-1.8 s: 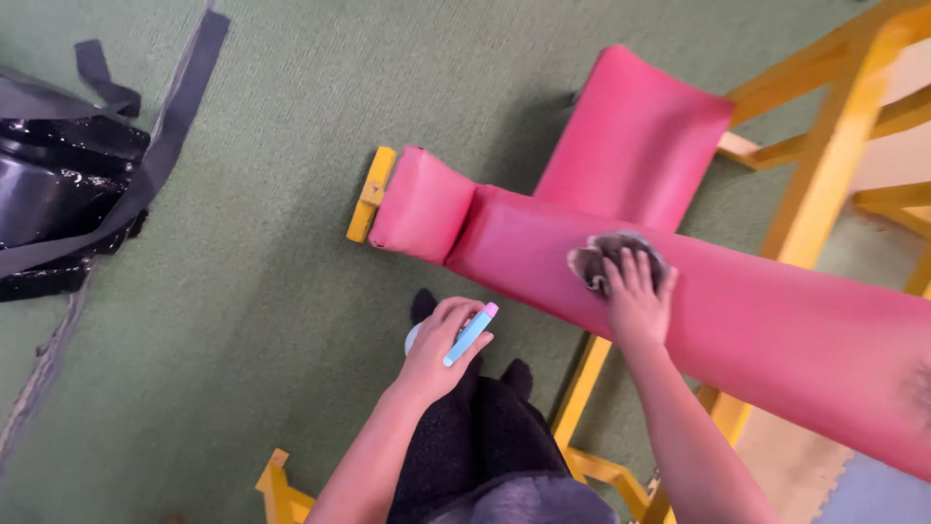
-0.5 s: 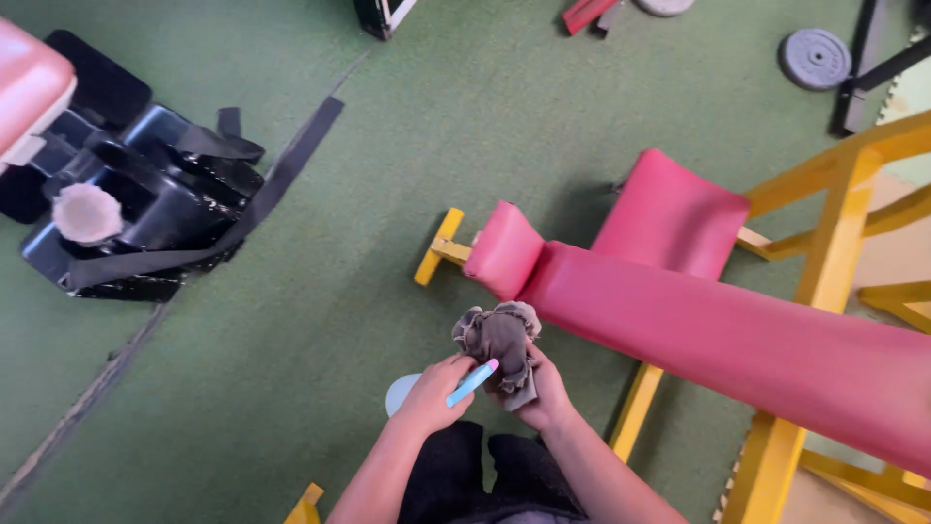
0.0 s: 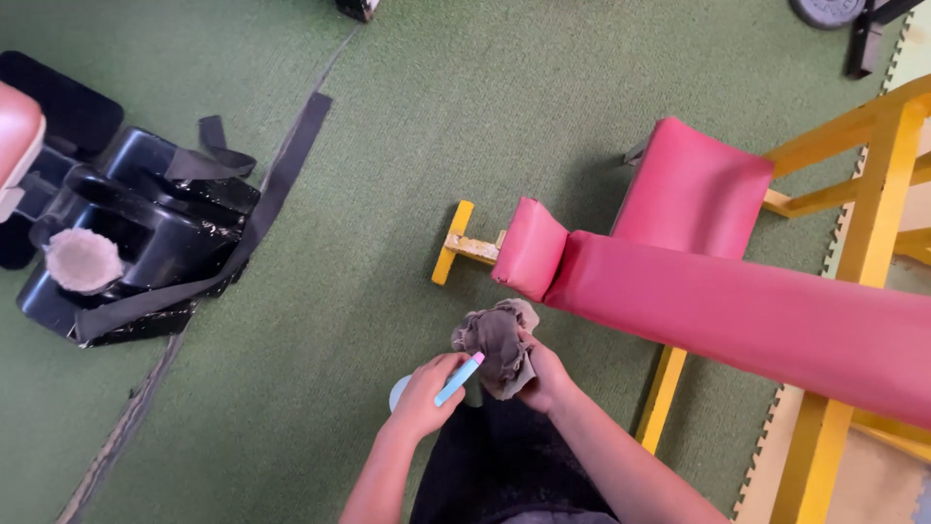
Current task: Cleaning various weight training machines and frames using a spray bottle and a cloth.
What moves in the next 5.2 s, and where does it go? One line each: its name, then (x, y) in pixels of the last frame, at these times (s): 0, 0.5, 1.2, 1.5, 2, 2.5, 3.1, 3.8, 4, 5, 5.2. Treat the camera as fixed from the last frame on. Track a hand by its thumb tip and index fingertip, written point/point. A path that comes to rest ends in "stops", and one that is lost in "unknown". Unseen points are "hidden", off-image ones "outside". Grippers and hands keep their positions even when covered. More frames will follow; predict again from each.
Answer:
white spray bottle with blue and pink nozzle: (442, 383) (469, 311) (498, 269) (489, 278) (458, 296) (489, 279) (513, 254) (417, 192) (379, 174) (428, 51) (476, 37)
grey-brown cleaning cloth: (498, 345) (559, 246) (566, 287) (537, 248) (513, 296) (544, 267) (564, 261) (474, 205) (440, 177) (491, 41) (538, 37)
left hand: (460, 389)/(464, 357) (483, 316)/(487, 290) (511, 279)/(521, 256) (502, 291)/(516, 265) (471, 306)/(485, 285) (501, 292)/(515, 270) (522, 269)/(539, 248) (422, 206)/(445, 182) (385, 187)/(405, 165) (435, 60)/(448, 51) (483, 48)/(495, 38)
right hand: (519, 329)/(493, 325) (555, 246)/(547, 255) (559, 284)/(554, 286) (533, 271)/(544, 242) (520, 314)/(519, 295) (525, 272)/(553, 266) (556, 272)/(571, 266) (491, 219)/(474, 207) (458, 190)/(439, 178) (518, 51)/(497, 29) (565, 46)/(540, 26)

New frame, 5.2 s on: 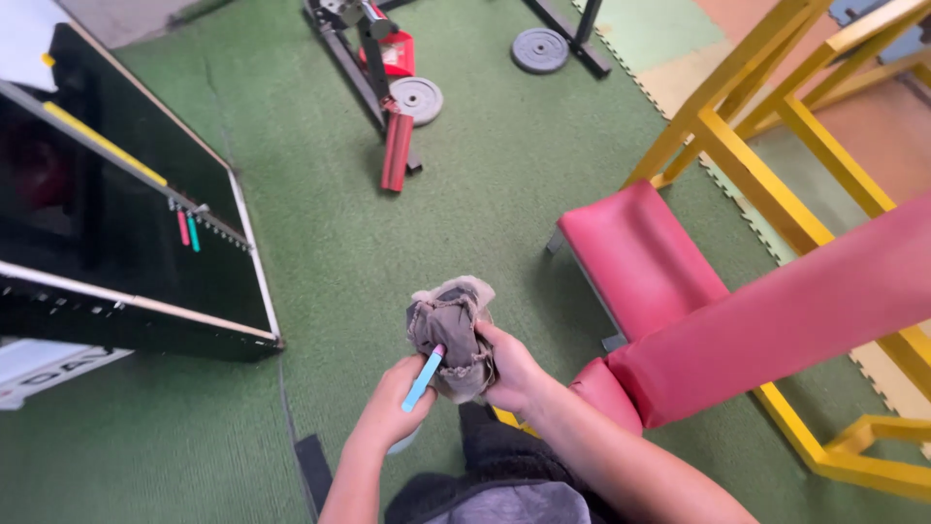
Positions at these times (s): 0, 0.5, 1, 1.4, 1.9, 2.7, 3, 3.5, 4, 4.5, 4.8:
white spray bottle with blue and pink nozzle: (417, 389) (466, 274) (511, 177) (584, 171) (626, 192) (706, 206) (706, 193) (692, 183) (685, 191) (683, 189) (688, 197)
grey-brown cleaning cloth: (452, 335) (521, 253) (562, 184) (639, 196) (628, 237) (774, 283) (731, 228) (781, 253) (699, 164) (772, 228) (772, 273)
left hand: (432, 391)/(429, 371) (478, 283)/(481, 268) (512, 191)/(530, 179) (581, 181)/(606, 179) (626, 205)/(652, 195) (712, 215)/(722, 206) (711, 202)/(721, 192) (693, 189)/(702, 177) (686, 200)/(699, 185) (684, 196)/(697, 184) (691, 203)/(700, 189)
right hand: (477, 321)/(444, 325) (545, 251)/(514, 242) (586, 189)/(564, 175) (662, 206)/(641, 186) (637, 240)/(620, 233) (750, 285)/(780, 288) (704, 225)/(736, 217) (760, 257)/(789, 250) (689, 164)/(704, 153) (758, 221)/(781, 221) (743, 271)/(778, 271)

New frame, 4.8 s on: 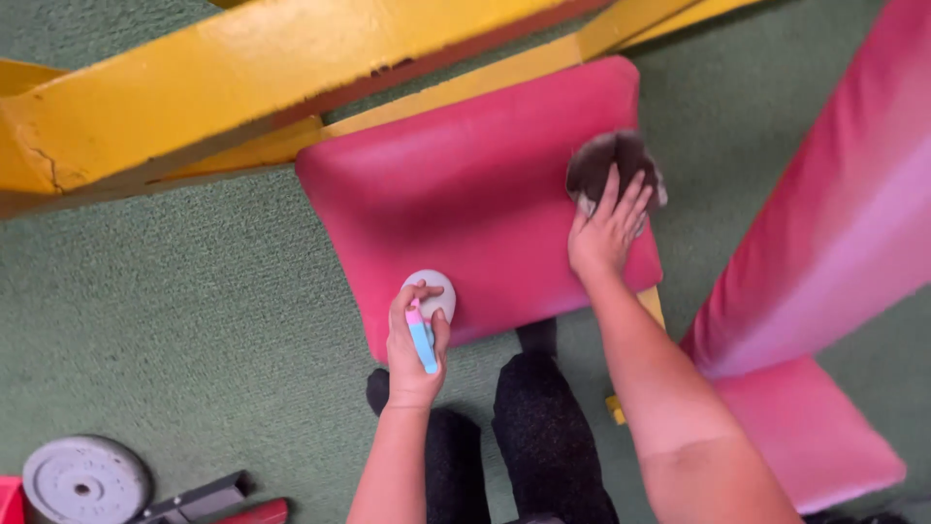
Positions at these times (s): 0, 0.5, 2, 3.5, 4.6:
white spray bottle with blue and pink nozzle: (425, 320) (453, 357) (318, 381) outside outside
grey-brown cleaning cloth: (614, 172) (506, 274) (383, 303) (474, 411) (545, 472)
left hand: (439, 313)/(413, 284) (461, 341)/(444, 316) (327, 364)/(311, 345) outside/(377, 506) outside
right hand: (581, 207)/(618, 164) (494, 308)/(508, 263) (405, 322)/(362, 312) (507, 403)/(467, 398) (613, 457)/(524, 441)

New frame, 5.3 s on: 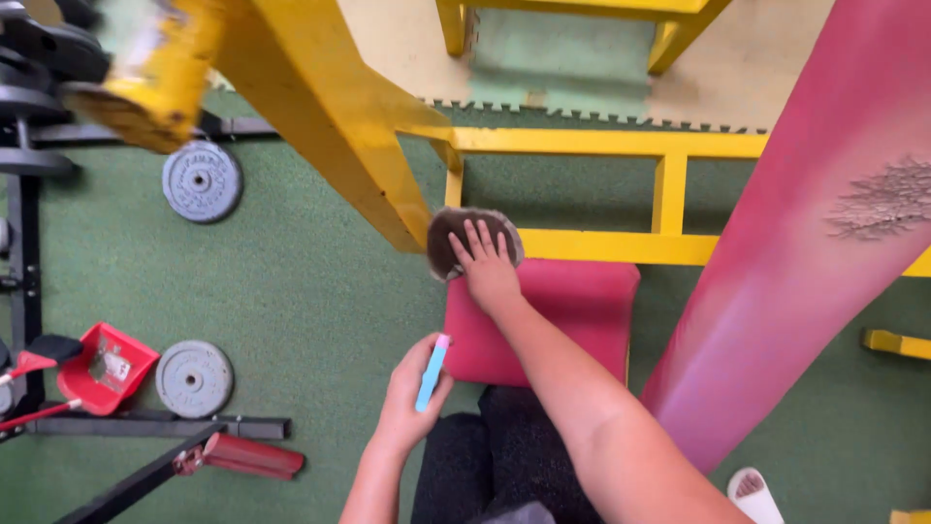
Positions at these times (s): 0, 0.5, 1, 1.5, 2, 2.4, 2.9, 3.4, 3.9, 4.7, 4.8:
white spray bottle with blue and pink nozzle: (431, 374) (480, 333) (411, 367) (291, 386) (320, 326) (339, 261) (317, 244) (281, 260) (291, 256) (329, 266) (328, 268)
grey-brown cleaning cloth: (471, 242) (662, 259) (448, 281) (327, 53) (392, 20) outside (437, 248) hidden hidden (434, 8) (448, 80)
left hand: (447, 373)/(443, 336) (495, 337)/(493, 297) (424, 361)/(412, 325) (302, 357)/(285, 328) (335, 288)/(326, 264) (355, 234)/(344, 177) (334, 224)/(313, 163) (305, 233)/(277, 193) (316, 237)/(303, 204) (340, 253)/(342, 209) (342, 255)/(350, 203)
right hand: (471, 265)/(452, 233) (637, 280)/(667, 252) (457, 273)/(453, 284) (373, 79)/outside (422, 222)/(413, 194) (424, 87)/(403, 50) (403, 190)/(390, 190) (382, 189)/(364, 145) (339, 209)/(335, 140) (422, 116)/(405, 98) (415, 157)/(400, 124)

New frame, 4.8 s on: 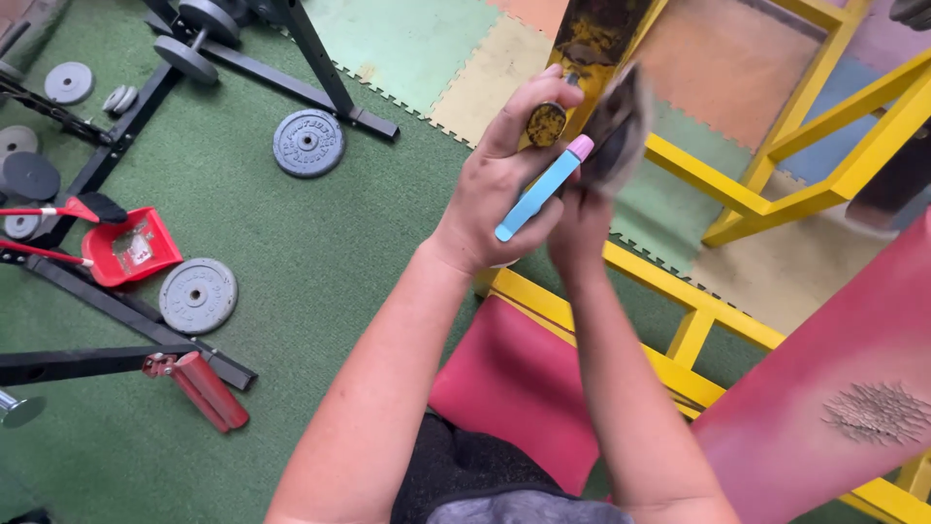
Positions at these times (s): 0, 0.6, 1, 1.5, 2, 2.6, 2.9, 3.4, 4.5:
white spray bottle with blue and pink nozzle: (540, 195) (505, 206) (488, 233) (484, 235) (506, 272) (458, 349) (409, 345) (362, 324) (314, 291)
grey-brown cleaning cloth: (617, 134) (553, 201) (567, 154) (553, 196) (551, 266) (492, 326) (451, 213) (483, 272) (473, 269)
left hand: (551, 192)/(586, 162) (517, 191)/(539, 161) (505, 223)/(509, 179) (496, 229)/(518, 174) (513, 277)/(531, 243) (467, 363)/(465, 345) (417, 353)/(418, 322) (386, 333)/(394, 299) (331, 301)/(343, 268)
right hand: (565, 172)/(564, 147) (556, 211)/(540, 193) (548, 184)/(542, 170) (542, 194)/(527, 199) (561, 268)/(539, 258) (501, 323)/(484, 308) (461, 270)/(415, 225) (453, 306)/(463, 288) (446, 293)/(458, 283)

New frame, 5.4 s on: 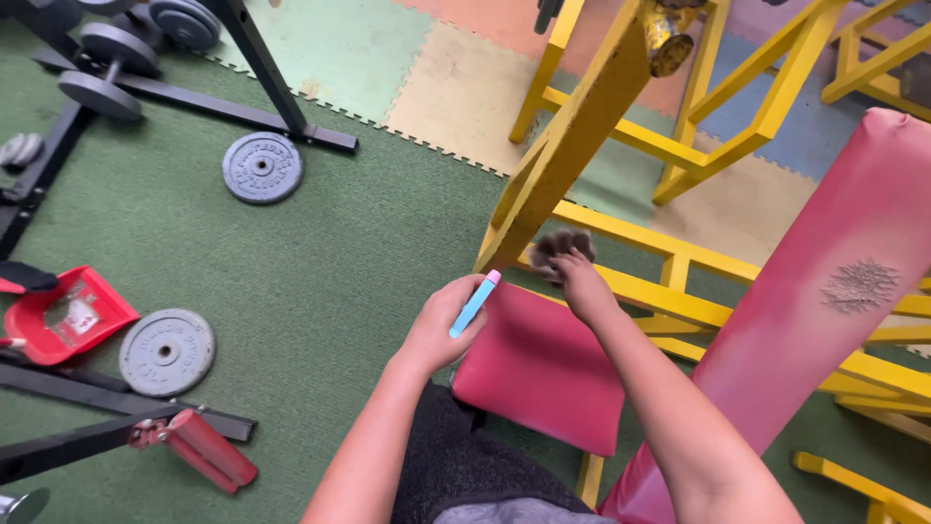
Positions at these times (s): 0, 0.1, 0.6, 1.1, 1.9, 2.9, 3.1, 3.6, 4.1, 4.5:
white spray bottle with blue and pink nozzle: (471, 306) (468, 307) (461, 274) (418, 224) (398, 200) (432, 173) (420, 165) (453, 124) (480, 112) (483, 118)
grey-brown cleaning cloth: (561, 252) (558, 251) (589, 107) (528, 205) (546, 216) (547, 183) (534, 189) (569, 175) (572, 180) (550, 219)
left hand: (486, 314)/(488, 279) (484, 314)/(484, 286) (477, 283)/(481, 245) (425, 236)/(440, 207) (405, 214)/(426, 186) (439, 189)/(459, 161) (427, 177)/(447, 151) (455, 137)/(479, 120) (481, 121)/(503, 113) (491, 127)/(504, 122)
right hand: (562, 274)/(553, 260) (565, 267)/(553, 255) (602, 157)/(587, 112) (516, 235)/(520, 210) (517, 236)/(523, 213) (514, 197)/(535, 175) (506, 202)/(522, 184) (545, 182)/(561, 165) (558, 188)/(567, 174) (535, 219)/(545, 214)

